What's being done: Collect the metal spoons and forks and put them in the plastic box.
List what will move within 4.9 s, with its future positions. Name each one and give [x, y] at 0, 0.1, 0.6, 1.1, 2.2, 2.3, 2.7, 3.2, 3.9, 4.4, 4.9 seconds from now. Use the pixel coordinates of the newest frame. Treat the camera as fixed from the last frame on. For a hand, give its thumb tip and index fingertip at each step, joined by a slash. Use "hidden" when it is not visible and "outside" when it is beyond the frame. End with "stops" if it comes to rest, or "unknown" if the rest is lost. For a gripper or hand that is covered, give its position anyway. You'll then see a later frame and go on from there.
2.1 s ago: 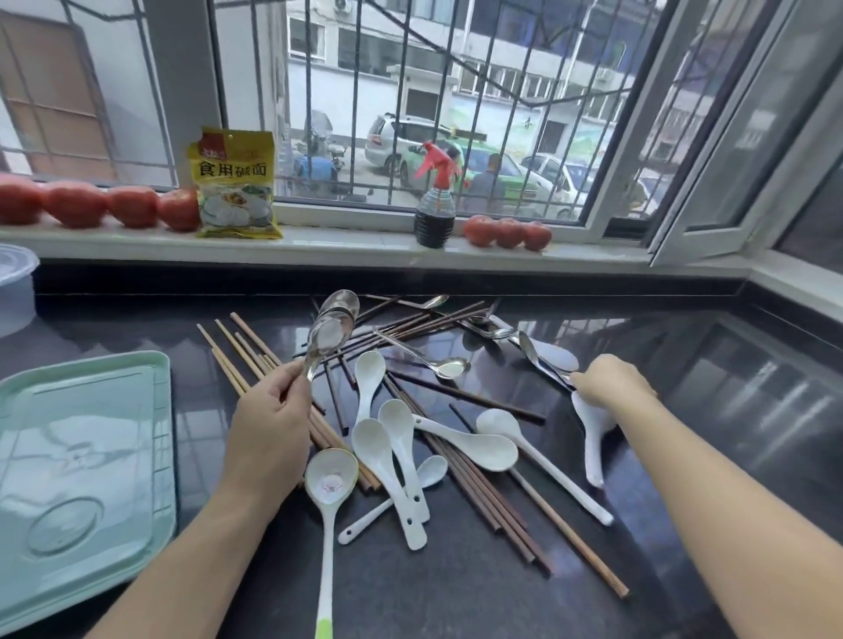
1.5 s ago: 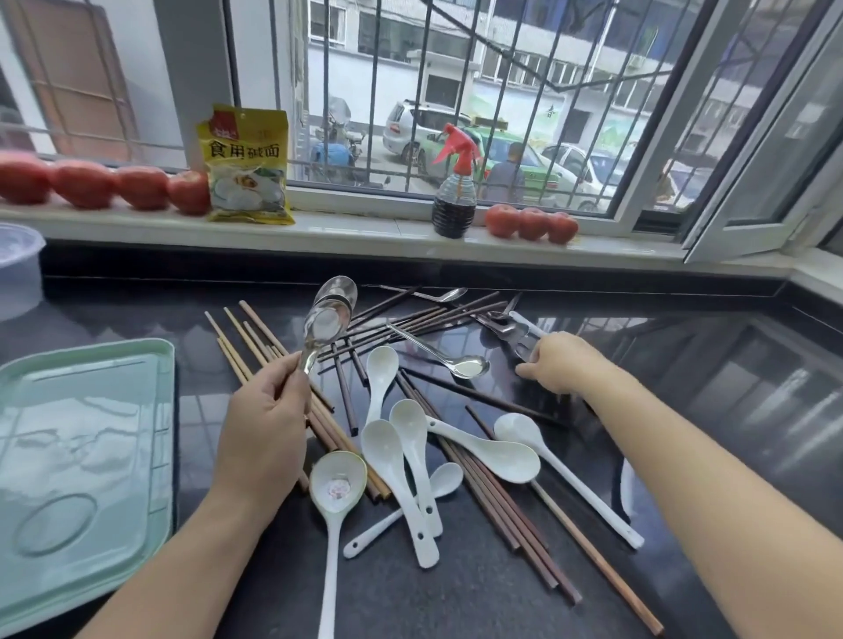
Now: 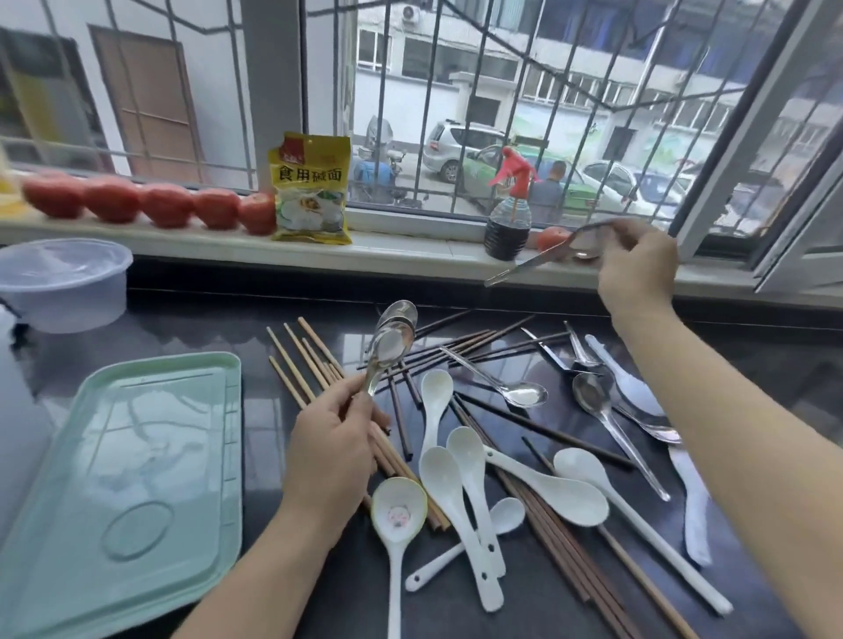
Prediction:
bunch of metal spoons: [386, 348] [409, 363] [407, 389] [417, 386] [391, 371] [381, 362] [390, 365] [396, 376] [357, 368] [353, 359] [407, 388]
metal spoon: [551, 254] [510, 306] [408, 388] [410, 406] hidden hidden hidden hidden hidden hidden hidden
large metal spoon: [614, 424] [614, 424] [614, 424] [614, 424] [614, 323] [579, 297] [416, 379] [392, 399] hidden hidden hidden
metal spoon: [502, 385] [502, 385] [502, 385] [502, 385] [502, 385] [502, 385] [502, 385] [502, 385] [502, 385] [514, 375] [432, 414]
left hand: [364, 389]/[389, 382] [380, 404]/[402, 393] [392, 401]/[423, 405] [403, 409]/[435, 403] [383, 406]/[389, 432] [378, 400]/[382, 426] [386, 399]/[404, 415] [381, 392]/[418, 405] [364, 382]/[391, 393] [342, 387]/[367, 400] [385, 407]/[403, 430]
right hand: [603, 229]/[588, 226] [538, 253]/[528, 257] [439, 333]/[433, 330] [444, 333]/[452, 338] [610, 296]/[622, 303] [564, 288]/[574, 273] [426, 332]/[439, 351] [412, 383]/[411, 365] [373, 372]/[373, 368] [564, 358]/[564, 375] [476, 345]/[467, 342]

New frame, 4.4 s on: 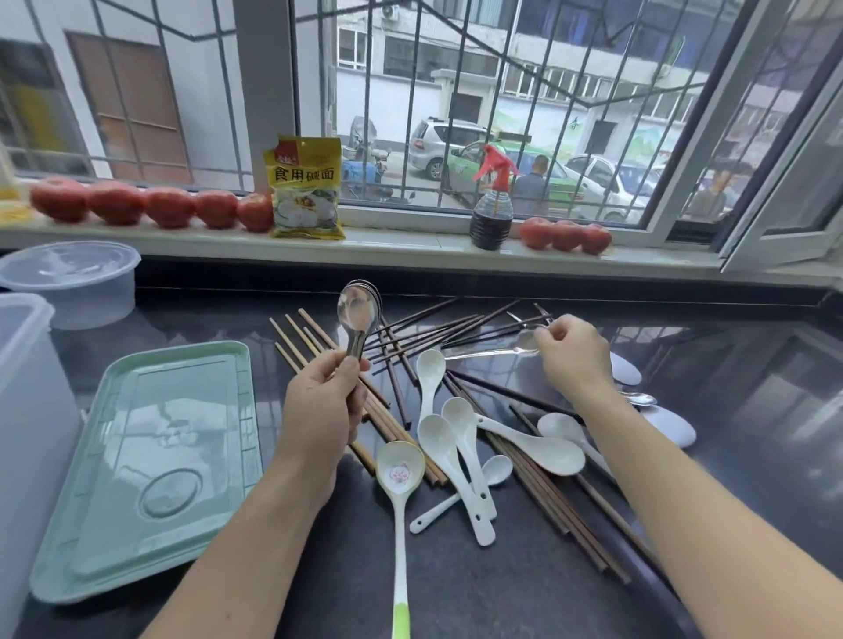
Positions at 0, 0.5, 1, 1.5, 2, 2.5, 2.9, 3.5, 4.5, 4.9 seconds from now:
bunch of metal spoons: [356, 336] [405, 360] [400, 361] [396, 376] [408, 381] [374, 356] [404, 372] [396, 361] [401, 348] [414, 360]
metal spoon: [501, 350] [429, 377] [403, 367] [398, 375] [412, 379] [436, 332] [423, 326] hidden hidden hidden
left hand: [347, 361]/[370, 372] [386, 378]/[402, 397] [391, 388]/[406, 399] [391, 382]/[407, 386] [403, 391]/[421, 403] [364, 375]/[387, 392] [387, 381]/[401, 366] [375, 371]/[381, 413] [378, 358]/[373, 380] [394, 368]/[390, 371]
right hand: [545, 333]/[545, 348] [463, 317]/[456, 314] [419, 319]/[410, 308] [415, 326]/[407, 301] [407, 344]/[410, 335] [467, 280]/[467, 273] [436, 296]/[423, 309] [402, 337]/[404, 347] [591, 345]/[576, 327] [595, 347]/[578, 341]

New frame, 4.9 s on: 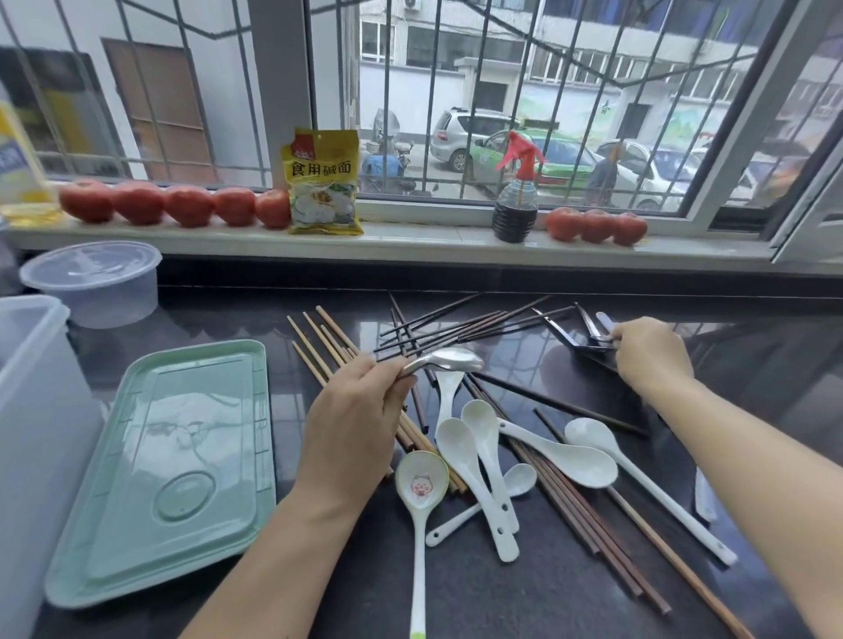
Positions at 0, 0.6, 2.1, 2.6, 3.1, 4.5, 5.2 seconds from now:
bunch of metal spoons: [431, 362] [421, 367] [421, 366] [417, 375] [414, 367] [414, 367] [388, 373]
metal spoon: [593, 329] [602, 263] [410, 345] [389, 337] [412, 334] hidden hidden
metal spoon: [568, 336] [568, 336] [568, 336] [568, 336] [568, 336] [568, 336] [580, 305]
left hand: [409, 371]/[406, 373] [409, 379]/[398, 398] [391, 367]/[389, 364] [358, 384]/[373, 379] [385, 376]/[388, 391] [398, 395]/[408, 410] [386, 400]/[405, 384]
right hand: [629, 346]/[610, 341] [643, 233]/[635, 222] [482, 350]/[468, 346] [472, 349]/[451, 339] [432, 380]/[424, 309] [467, 318]/[473, 335] [642, 300]/[630, 302]

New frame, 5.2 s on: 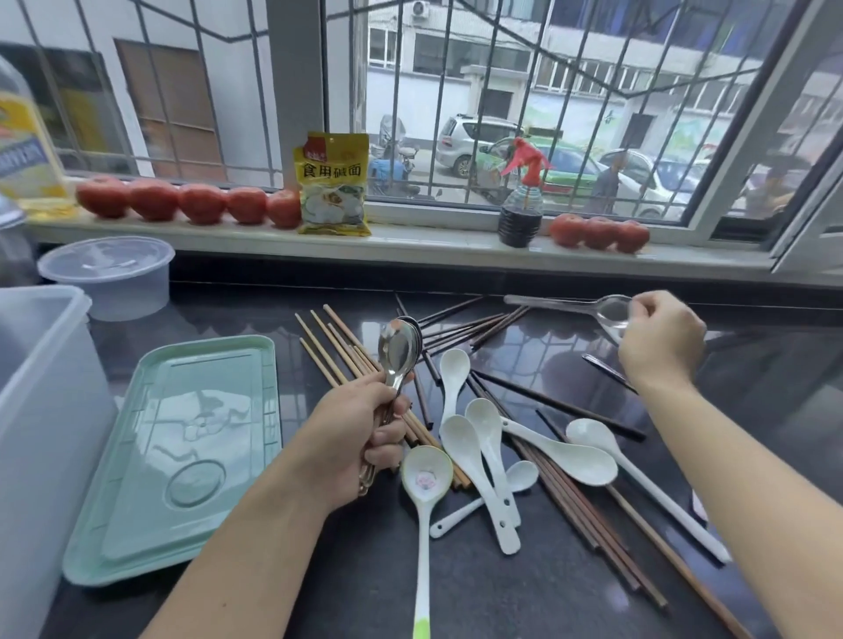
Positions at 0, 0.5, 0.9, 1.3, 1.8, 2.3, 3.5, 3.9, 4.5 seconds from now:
bunch of metal spoons: [395, 369] [408, 366] [428, 358] [429, 360] [434, 364] [397, 339] outside outside outside
metal spoon: [582, 308] [472, 360] [443, 323] hidden hidden hidden hidden hidden hidden
long metal spoon: [613, 373] [613, 373] [613, 373] [613, 373] [613, 373] hidden outside outside outside
left hand: [392, 396]/[412, 381] [407, 377]/[413, 402] [416, 369]/[413, 324] [417, 369]/[437, 355] [420, 379]/[423, 374] [389, 353]/[384, 396] outside outside outside
right hand: [643, 304]/[632, 307] [513, 292]/[505, 296] [463, 301]/[454, 308] [428, 368]/[439, 343] [456, 353]/[454, 348] [567, 335]/[571, 328] outside outside outside

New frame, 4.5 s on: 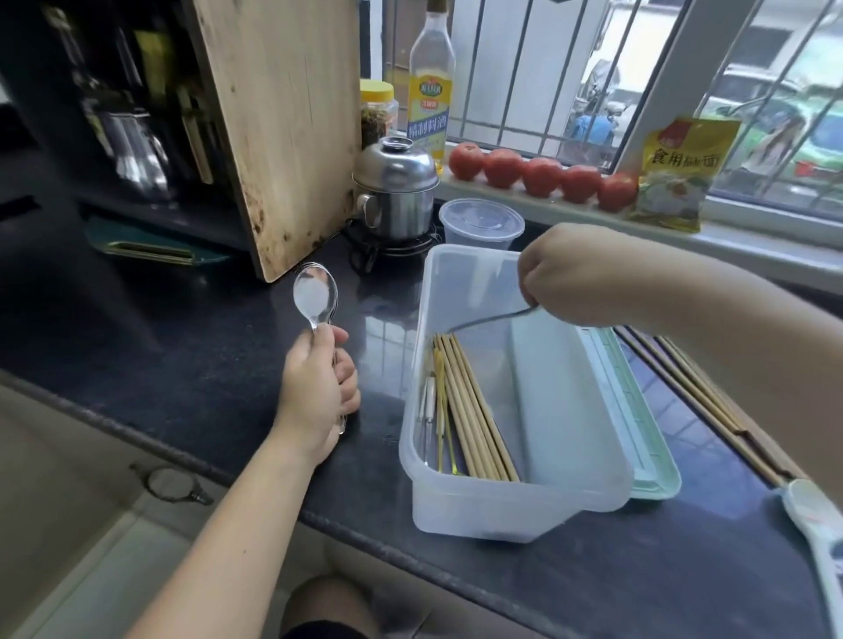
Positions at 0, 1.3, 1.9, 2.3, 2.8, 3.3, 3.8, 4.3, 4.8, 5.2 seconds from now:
bunch of metal spoons: [317, 314] [332, 310] [333, 309] [316, 317] [311, 293] [431, 246] [444, 282] [420, 255] [249, 272] [248, 305]
large metal spoon: hidden hidden hidden hidden hidden hidden hidden hidden [577, 267] [510, 319]
long metal spoon: [507, 316] hidden [460, 382] [486, 313] [536, 276] [522, 177] [496, 245] [507, 207] [635, 262] [569, 281]
left hand: [320, 326]/[341, 342] [334, 324]/[353, 340] [335, 324]/[354, 340] [326, 332]/[342, 354] [331, 311]/[343, 322] [444, 241]/[460, 284] [384, 270]/[410, 253] [423, 215]/[440, 188] [259, 287]/[242, 318] [266, 331]/[275, 349]
right hand: [532, 280]/[528, 299] [469, 402]/[486, 412] [464, 357]/[470, 366] [489, 306]/[487, 337] [523, 285]/[532, 298] [544, 204]/[544, 227] [462, 241]/[461, 281] [474, 196]/[432, 271] [556, 300]/[543, 321] [512, 342]/[512, 344]

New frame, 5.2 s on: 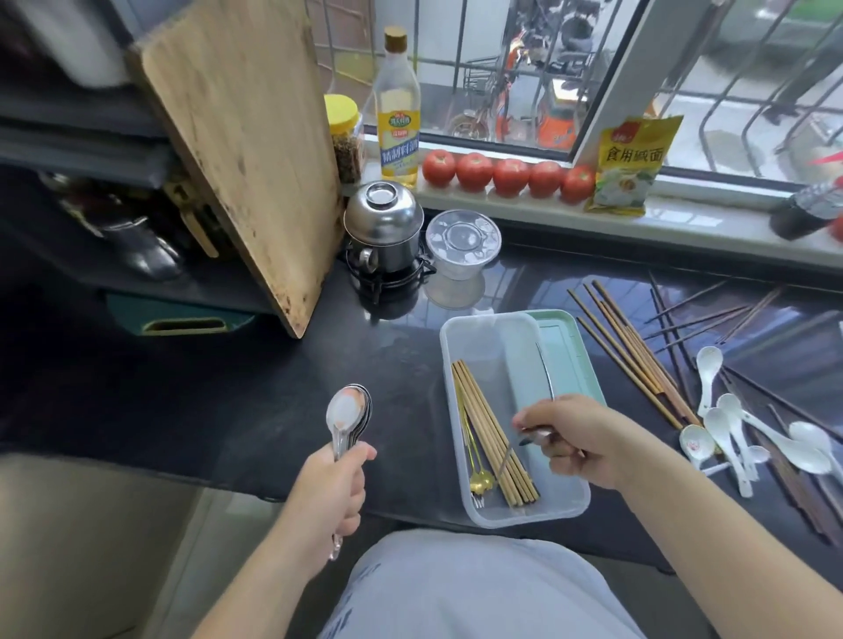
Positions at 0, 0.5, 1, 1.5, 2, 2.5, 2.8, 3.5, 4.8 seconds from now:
bunch of metal spoons: [344, 432] [365, 402] [438, 343] [365, 386] [382, 400] [391, 405] [430, 407] [431, 413] [437, 433]
large metal spoon: [522, 443] [555, 355] [487, 420] [474, 440] [483, 400] [481, 467] stops
long metal spoon: [551, 389] [604, 374] [534, 383] [512, 378] [496, 374] [509, 375] [483, 351] [500, 350] [491, 356]
left hand: [365, 452]/[371, 457] [405, 413]/[423, 414] [475, 354]/[479, 369] [374, 401]/[389, 405] [393, 420]/[392, 425] [402, 422]/[402, 426] [438, 413]/[439, 425] [428, 418]/[438, 425] [434, 438]/[444, 453]
right hand: [518, 423]/[519, 429] [561, 378]/[547, 373] [492, 413]/[483, 419] [481, 464]/[491, 456] [514, 421]/[509, 415] [500, 397]/[497, 411] [458, 375]/[461, 380] [490, 388]/[487, 391] [465, 374]/[450, 404]

